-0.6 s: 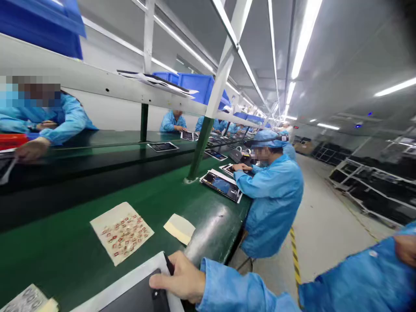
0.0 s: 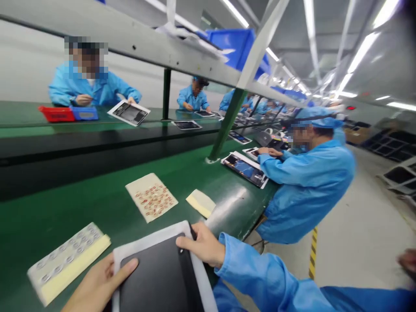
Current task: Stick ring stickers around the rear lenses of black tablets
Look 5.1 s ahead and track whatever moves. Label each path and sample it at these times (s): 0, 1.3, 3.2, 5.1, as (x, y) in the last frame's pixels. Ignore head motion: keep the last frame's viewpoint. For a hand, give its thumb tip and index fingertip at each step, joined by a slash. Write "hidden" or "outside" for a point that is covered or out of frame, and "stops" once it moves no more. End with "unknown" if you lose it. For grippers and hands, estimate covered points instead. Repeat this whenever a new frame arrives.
black tablet on white wrap: (159, 279) outside (161, 307) outside
right hand: (172, 243)/(175, 246) (179, 250)/(180, 250) unknown

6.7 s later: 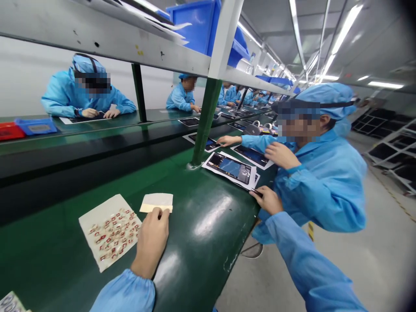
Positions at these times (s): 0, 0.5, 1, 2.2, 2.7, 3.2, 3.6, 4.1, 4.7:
paper sheet covered in red film scraps: (110, 231) (110, 231) (109, 240) hidden hidden hidden hidden hidden hidden
blank yellow-edged backing paper: (157, 203) (161, 202) (163, 208) (163, 208) (163, 208) (149, 223) (130, 268) (133, 269) (134, 262)
black tweezers: (257, 192) (254, 196) (229, 207) hidden (176, 212) (161, 205) (150, 247) (150, 250) (157, 246)
left hand: (163, 218)/(167, 215) (169, 220)/(171, 218) (94, 281)/(96, 268) unknown
right hand: (251, 191)/(252, 193) (253, 191)/(254, 196) (225, 206)/(224, 204) unknown

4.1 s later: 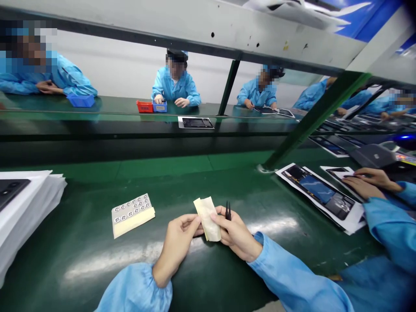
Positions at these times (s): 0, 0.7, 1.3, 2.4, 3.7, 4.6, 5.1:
blank yellow-edged backing paper: (208, 218) (210, 215) (212, 222) (207, 211) (215, 231) (187, 182) (181, 187)
black tweezers: (228, 212) (235, 213) (232, 218) (237, 211) (240, 211) (256, 197) (318, 232)
left hand: (204, 217)/(205, 220) (196, 211)/(196, 214) (203, 218)/(200, 220) (197, 213)/(198, 222) (199, 220)/(204, 216) (174, 182)/(169, 177) unknown
right hand: (211, 213)/(213, 217) (221, 205)/(224, 213) (219, 209)/(220, 218) (224, 203)/(225, 209) (235, 198)/(217, 215) (237, 193)/(237, 202) (302, 224)/(302, 226)

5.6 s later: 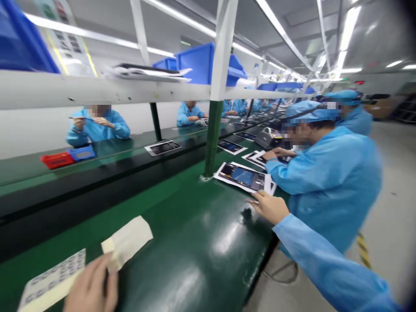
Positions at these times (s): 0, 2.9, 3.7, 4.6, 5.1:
black tweezers: (255, 202) hidden (145, 266) hidden hidden
sheet of black ring stickers: hidden outside (201, 216) stops
right hand: (251, 199)/(252, 200) outside (219, 205)/(219, 195) unknown

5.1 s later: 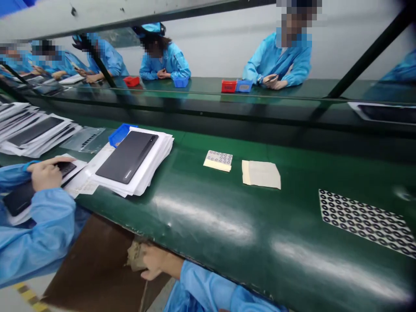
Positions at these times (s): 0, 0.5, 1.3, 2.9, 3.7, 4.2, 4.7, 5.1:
black tablet on white wrap: outside outside outside outside outside (314, 255) (302, 252) (341, 258)
black tweezers: hidden (311, 242) outside outside hidden outside (311, 247) (299, 239)
white protective sheet: hidden hidden hidden outside (332, 271) hidden hidden hidden

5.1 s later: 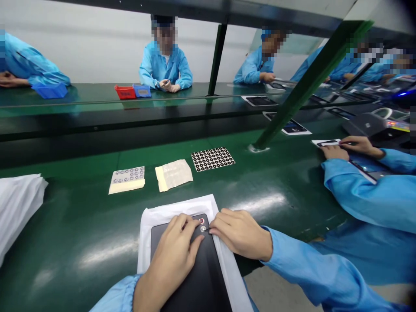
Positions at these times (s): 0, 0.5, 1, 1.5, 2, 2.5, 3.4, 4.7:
black tweezers: (208, 230) (209, 221) (206, 221) (208, 219) (218, 166) (225, 183) (227, 192) hidden
left hand: (200, 233)/(203, 224) (194, 216)/(198, 219) (198, 221)/(203, 222) (199, 223)/(202, 223) (170, 177)/(176, 182) (216, 177)/(213, 186) (214, 190)/(208, 183) (130, 199)/(134, 197)
right hand: (212, 228)/(216, 230) (209, 222)/(213, 223) (214, 222)/(212, 219) (211, 227)/(211, 219) (217, 168)/(214, 162) (229, 184)/(229, 187) (217, 186)/(217, 193) unknown

